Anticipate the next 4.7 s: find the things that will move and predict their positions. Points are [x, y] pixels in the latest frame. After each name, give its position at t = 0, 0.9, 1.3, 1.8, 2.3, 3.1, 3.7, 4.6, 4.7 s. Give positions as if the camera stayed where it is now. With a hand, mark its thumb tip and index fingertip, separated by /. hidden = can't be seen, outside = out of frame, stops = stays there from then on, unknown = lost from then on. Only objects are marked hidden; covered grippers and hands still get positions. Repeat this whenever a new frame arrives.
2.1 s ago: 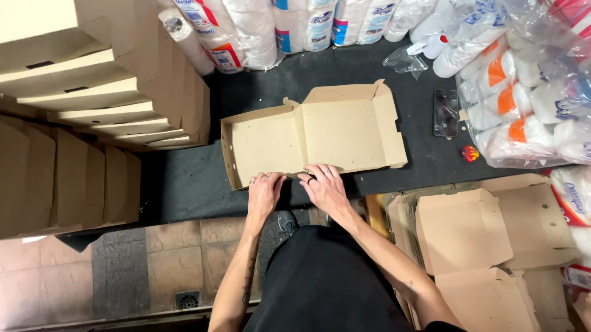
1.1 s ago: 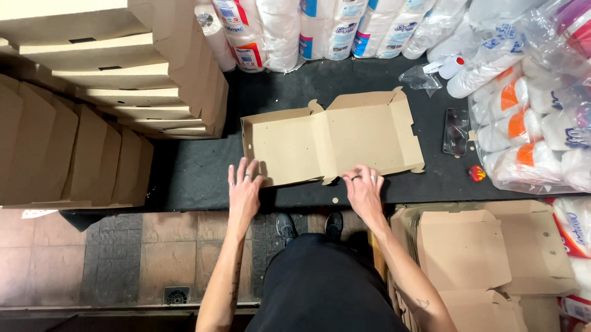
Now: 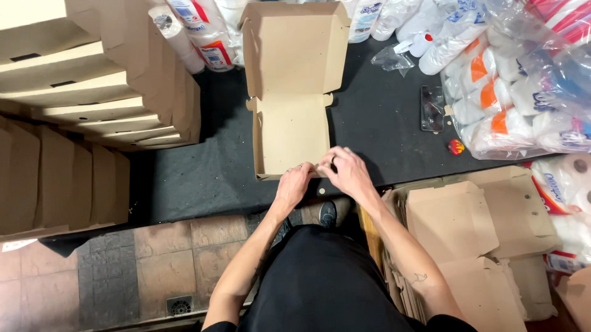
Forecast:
brown cardboard clamshell box: [292, 96] [299, 85] [279, 94] [271, 98] [302, 122] [538, 199] [502, 280] [471, 221] [471, 221]
left hand: [315, 174]/[313, 172] [275, 180]/[279, 178] [268, 191]/[278, 179] [261, 187]/[269, 181] [258, 157]/[245, 156] [380, 225]/[382, 222] [379, 250]/[386, 254] [162, 130]/[157, 120] [114, 131]/[104, 108]
right hand: [322, 169]/[323, 166] [340, 174]/[332, 167] [282, 176]/[285, 175] [284, 178]/[287, 180] [344, 201]/[349, 204] [413, 251]/[420, 258] [435, 326]/outside [360, 200]/[368, 217] [348, 189]/[358, 207]

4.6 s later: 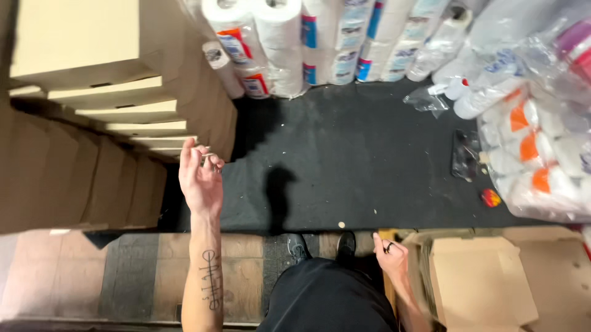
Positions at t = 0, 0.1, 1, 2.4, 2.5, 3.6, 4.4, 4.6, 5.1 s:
brown cardboard clamshell box: [90, 37] [90, 37] [91, 37] [290, 166] [315, 174] [331, 159] [317, 171] [323, 174] [315, 165]
left hand: [195, 151]/[193, 141] [155, 148]/[151, 127] [88, 97]/[108, 103] [292, 209]/[293, 214] [307, 206]/[309, 216] [307, 177]/[288, 151] [296, 183]/[292, 179] [294, 175]/[302, 182] [330, 231]/[322, 226]
right hand: [376, 237]/[382, 256] [364, 224]/[372, 244] [340, 209]/[354, 226] [314, 210]/[322, 189] [315, 209]/[323, 192] [358, 203]/[392, 195] [386, 202]/[399, 179] [398, 194]/[406, 181] [343, 214]/[349, 208]

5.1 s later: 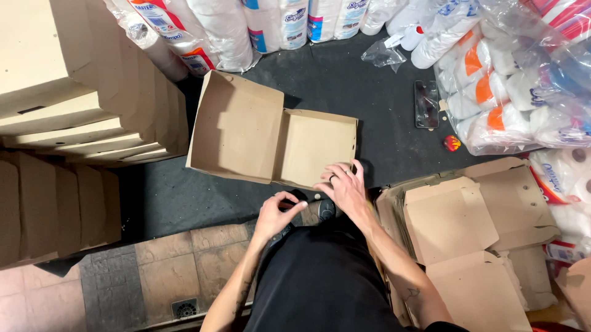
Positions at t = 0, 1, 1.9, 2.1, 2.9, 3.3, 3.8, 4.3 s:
brown cardboard clamshell box: [279, 140] [281, 135] [320, 135] [319, 137] [319, 147] [331, 147] [319, 141] [268, 137]
left hand: [307, 206]/[298, 202] [289, 183]/[293, 176] [260, 205]/[255, 192] [260, 207]/[255, 191] [229, 196]/[242, 180] [262, 197]/[256, 188] [281, 194]/[289, 185] [314, 174]/[305, 174]
right hand: [316, 186]/[322, 178] [301, 176]/[303, 176] [282, 198]/[280, 188] [266, 189]/[267, 187] [276, 204]/[277, 203] [275, 224]/[277, 199] [332, 215]/[321, 221] [344, 182]/[344, 178]

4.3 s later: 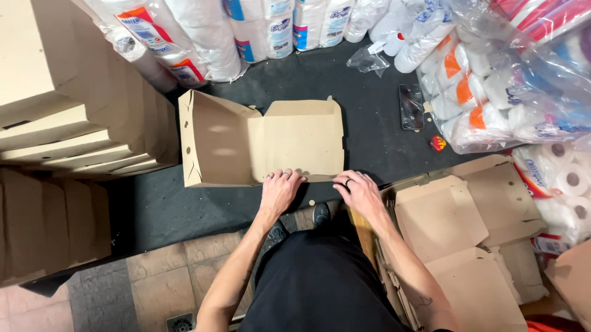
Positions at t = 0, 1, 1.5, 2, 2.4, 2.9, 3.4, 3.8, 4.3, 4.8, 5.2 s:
brown cardboard clamshell box: [259, 145] [274, 148] [268, 148] [265, 148] [274, 143] [289, 144] [246, 133] [246, 121] stops
left hand: [305, 180]/[297, 180] [266, 188]/[263, 186] [259, 190]/[257, 191] [260, 193]/[258, 193] [215, 210]/[220, 208] [249, 227]/[255, 230] [291, 194]/[290, 192] [286, 189]/[284, 188] [278, 196]/[281, 194] [246, 205]/[244, 202] [244, 213]/[251, 203]
right hand: [335, 186]/[335, 182] [380, 165]/[370, 149] [279, 188]/[280, 190] [270, 189]/[274, 192] [318, 176]/[323, 168] [344, 149]/[357, 139] [302, 141]/[307, 114] [296, 195]/[296, 191] [293, 195]/[292, 194] [311, 197]/[301, 182] [256, 201]/[259, 199]

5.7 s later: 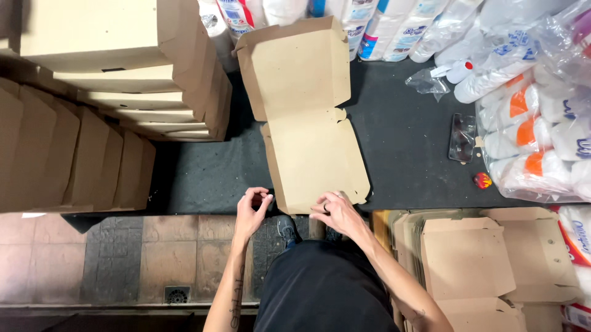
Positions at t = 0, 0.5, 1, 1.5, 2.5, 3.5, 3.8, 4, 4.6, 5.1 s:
brown cardboard clamshell box: [305, 115] [392, 135] outside [548, 308] [497, 270] stops
brown cardboard clamshell box: [102, 31] [102, 31] hidden hidden hidden [100, 21] [202, 104] [299, 133] [351, 157] [351, 157]
left hand: [271, 197]/[267, 193] [277, 153]/[266, 163] [380, 196]/[371, 197] [399, 244]/[405, 241] [324, 166]/[324, 160] [107, 78]/[118, 85] [246, 160]/[253, 181] [314, 190]/[313, 210] [347, 187]/[350, 193] [372, 189]/[368, 153]
right hand: [313, 216]/[313, 211] [406, 219]/[409, 211] [417, 255]/[418, 263] outside [393, 231]/[387, 249] [348, 219]/[348, 236] [331, 216]/[330, 222] [320, 205]/[321, 181] [353, 189]/[348, 186] [362, 186]/[390, 184]

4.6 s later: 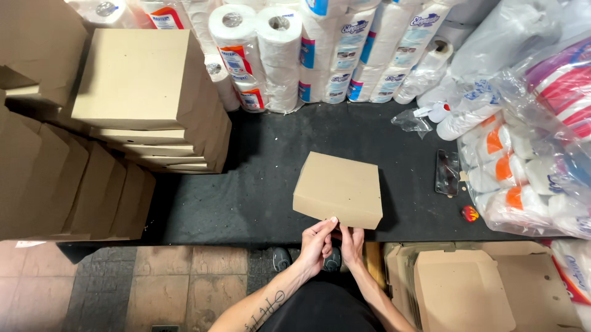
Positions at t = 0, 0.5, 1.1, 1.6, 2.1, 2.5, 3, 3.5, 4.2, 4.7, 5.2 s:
brown cardboard clamshell box: [338, 190] [337, 190] [317, 179] [327, 178] [335, 176] [331, 174] [337, 182] [333, 181] [335, 188] [347, 187] [319, 157]
left hand: [335, 219]/[338, 225] [355, 221]/[351, 187] [276, 191]/[258, 194] [307, 216]/[297, 220] [319, 225]/[324, 219] [321, 220]/[324, 218] [286, 234]/[286, 232] [272, 236]/[272, 221] [245, 223]/[260, 207] [292, 234]/[283, 226] [334, 237]/[341, 220]
right hand: [341, 222]/[337, 218] [351, 219]/[378, 217] [383, 213]/[390, 210] [332, 220]/[335, 219] [336, 217]/[341, 218] [342, 216]/[345, 217] [334, 224]/[338, 225] [284, 219]/[288, 218] [290, 232]/[293, 230] [317, 240]/[323, 242] [359, 227]/[369, 213]

